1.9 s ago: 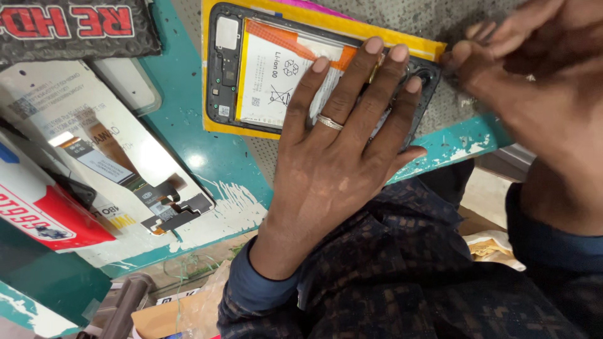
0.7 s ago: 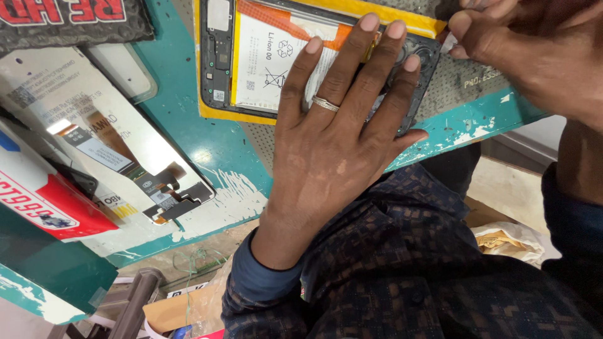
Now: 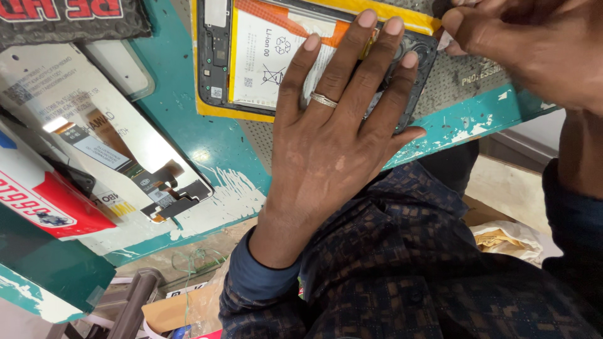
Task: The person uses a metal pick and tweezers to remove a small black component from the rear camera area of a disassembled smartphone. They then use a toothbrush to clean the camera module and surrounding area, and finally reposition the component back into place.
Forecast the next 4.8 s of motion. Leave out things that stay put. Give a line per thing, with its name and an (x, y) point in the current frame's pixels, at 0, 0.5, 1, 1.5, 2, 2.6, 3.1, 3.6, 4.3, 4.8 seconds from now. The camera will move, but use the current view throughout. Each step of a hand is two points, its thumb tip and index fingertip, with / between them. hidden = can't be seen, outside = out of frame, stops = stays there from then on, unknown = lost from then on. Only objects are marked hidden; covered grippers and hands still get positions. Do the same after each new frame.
small metal scalpel blade: (446, 40) outside (455, 51) (455, 51) (455, 51) (455, 51) (455, 51) (455, 51) (455, 51) (447, 43)
green and black toothbrush: hidden hidden hidden hidden (513, 67) (531, 91) (525, 62) hidden hidden outside
left hand: (420, 136)/(409, 65) (414, 141)/(403, 67) (392, 120)/(400, 55) (392, 115)/(362, 29) (396, 115)/(361, 34) (394, 113)/(358, 30) (395, 117)/(357, 36) (367, 45)/(394, 11) (380, 35)/(374, 21) (366, 59)/(349, 43)
right hand: (456, 26)/(456, 33) (490, 34)/(490, 30) (490, 39)/(504, 32) outside (476, 68)/(468, 46) (445, 80)/(449, 53) (447, 67)/(452, 42) (544, 4)/outside (520, 42)/(542, 25) (418, 49)/(437, 37)

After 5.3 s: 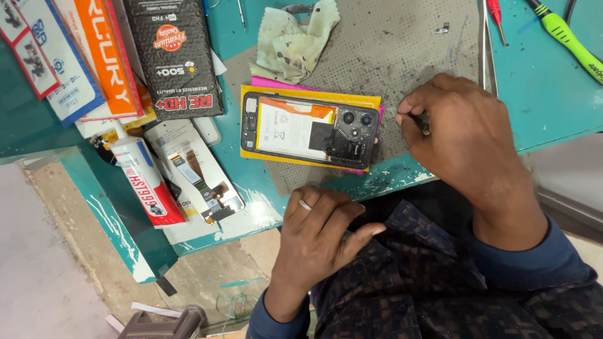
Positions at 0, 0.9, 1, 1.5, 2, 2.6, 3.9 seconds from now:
small metal scalpel blade: (413, 117) (395, 114) (390, 124) (394, 180) (430, 128) (424, 144) (430, 153)
left hand: (381, 227)/(356, 209) (359, 186)/(352, 180) (367, 184)/(356, 175) (387, 188)/(382, 180) (392, 171)/(372, 128) (404, 188)/(386, 146) (401, 190)/(390, 152)
right hand: (403, 119)/(407, 111) (405, 124)/(396, 111) (400, 135)/(396, 123) (396, 194)/(401, 178) (431, 133)/(449, 137) (435, 149)/(458, 160) (440, 165)/(459, 175)

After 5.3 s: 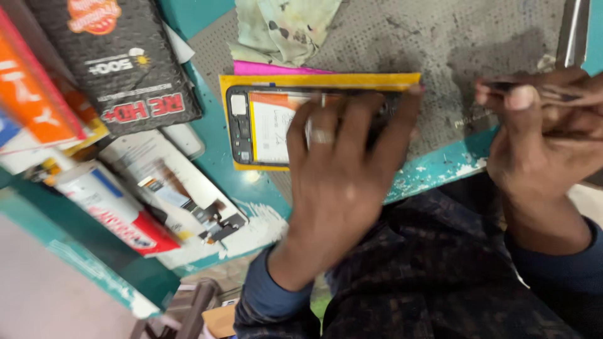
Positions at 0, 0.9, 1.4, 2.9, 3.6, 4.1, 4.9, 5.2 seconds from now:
opened black smartphone: (316, 127) (316, 127) (316, 127) (339, 152) (335, 150) (329, 129) (329, 120) (319, 114)
yellow padded envelope: (318, 122) (318, 122) (318, 122) (334, 143) (331, 142) (324, 121) (331, 118) (320, 113)
small metal scalpel blade: (523, 90) (469, 86) (466, 84) (460, 110) (474, 112) (535, 55) (506, 38) (437, 68)
left hand: (405, 139)/(410, 99) (371, 68)/(368, 62) (361, 104)/(334, 71) (414, 181)/(384, 95) (415, 175)/(383, 92) (352, 162)/(349, 52) (316, 159)/(258, 105) (318, 150)/(228, 134)
right hand: (524, 92)/(540, 96) (461, 90)/(495, 97) (459, 89)/(492, 98) (452, 103)/(478, 131) (483, 119)/(487, 124) (535, 57)/(530, 65) (516, 49)/(508, 48) (443, 85)/(467, 78)

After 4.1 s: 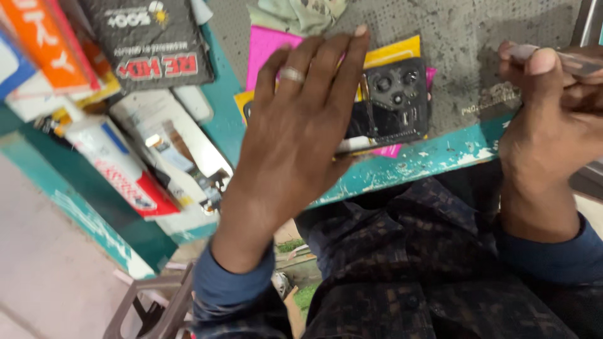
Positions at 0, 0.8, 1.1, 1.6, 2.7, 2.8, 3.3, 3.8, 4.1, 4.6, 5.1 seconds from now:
opened black smartphone: (337, 108) (339, 97) (329, 92) (376, 66) (369, 92) (373, 74) (373, 74) (373, 74) (373, 74) (373, 61) (377, 58)
yellow padded envelope: (334, 99) (340, 95) (330, 91) (376, 64) (369, 92) (373, 71) (373, 71) (373, 71) (373, 71) (373, 59) (375, 56)
pink padded envelope: (339, 91) (339, 91) (339, 91) (339, 91) (339, 91) (339, 91) (339, 91) (339, 91) (339, 91) (365, 56) (369, 50)
small metal scalpel blade: (546, 57) (520, 37) (449, 60) (468, 111) (383, 124) (396, 109) (385, 139) (372, 120) (383, 93) (378, 115) (385, 113)
left hand: (355, 147)/(365, 32) (321, 140)/(270, 75) (323, 133)/(237, 104) (331, 92)/(303, 40) (380, 161)/(292, 126) (379, 171)/(288, 132) (355, 161)/(287, 136) (358, 151)/(338, 137) (353, 133)/(276, 105) (383, 152)/(303, 103) (389, 143)/(314, 97)
right hand: (547, 58)/(541, 66) (529, 49)/(521, 47) (453, 77)/(478, 71) (456, 114)/(493, 122) (389, 132)/(387, 102) (393, 126)/(388, 94) (406, 144)/(390, 131) (385, 132)/(371, 131) (391, 100)/(385, 96) (396, 129)/(383, 113) (407, 127)/(391, 109)

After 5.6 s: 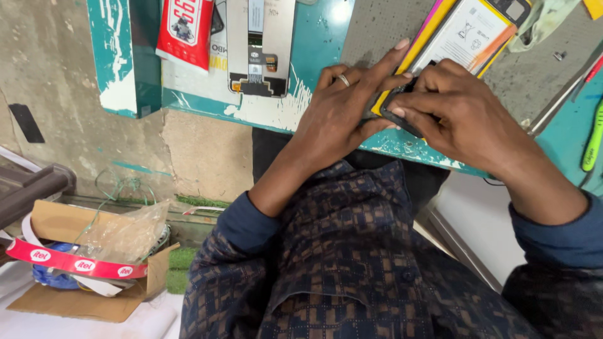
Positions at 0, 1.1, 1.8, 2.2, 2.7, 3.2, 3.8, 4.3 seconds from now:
opened black smartphone: (454, 58) (452, 58) (434, 64) stops
yellow padded envelope: (453, 57) (452, 57) (434, 63) stops
pink padded envelope: (446, 52) (444, 52) (426, 55) (416, 56) hidden hidden hidden hidden
small metal scalpel blade: (394, 109) (411, 103) (471, 102) (461, 104) (466, 108) (465, 107) (460, 98) (402, 117)
left hand: (400, 133)/(398, 48) (398, 130)/(400, 65) (356, 121)/(356, 115) (345, 121)/(353, 110) (355, 112)/(350, 115) (354, 68)/(354, 59) (334, 75)/(323, 69) (357, 119)/(357, 100)
right hand: (401, 124)/(396, 107) (417, 106)/(413, 96) (471, 99)/(470, 101) (460, 104)/(464, 101) (464, 103)/(468, 104) (465, 106)/(465, 104) (466, 100)/(463, 97) (417, 123)/(415, 117)

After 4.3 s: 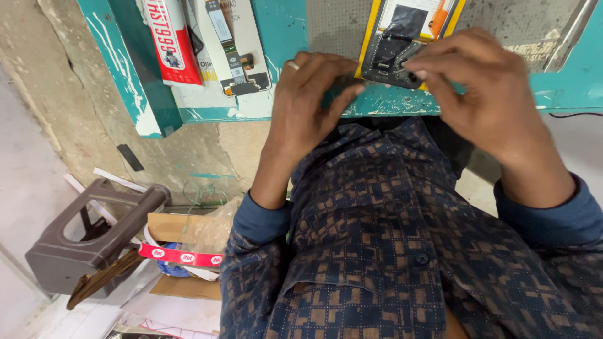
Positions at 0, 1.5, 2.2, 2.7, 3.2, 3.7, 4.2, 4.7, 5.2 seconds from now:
small metal scalpel blade: (407, 70) (400, 76) (397, 87) (480, 33) (462, 44) (448, 46) stops
left hand: (360, 86)/(352, 67) (380, 86)/(388, 50) (378, 86)/(387, 50) (367, 93)/(376, 77) (363, 86)/(367, 78) (353, 87)/(366, 77) (323, 69)/(328, 65) (295, 67)/(309, 64) (317, 78)/(312, 75)
right hand: (427, 71)/(421, 67) (405, 83)/(404, 75) (405, 87)/(399, 77) (477, 55)/(472, 47) (476, 48)/(469, 44) (460, 46)/(457, 44) (459, 50)/(453, 48) (456, 51)/(448, 45) (460, 51)/(453, 46)

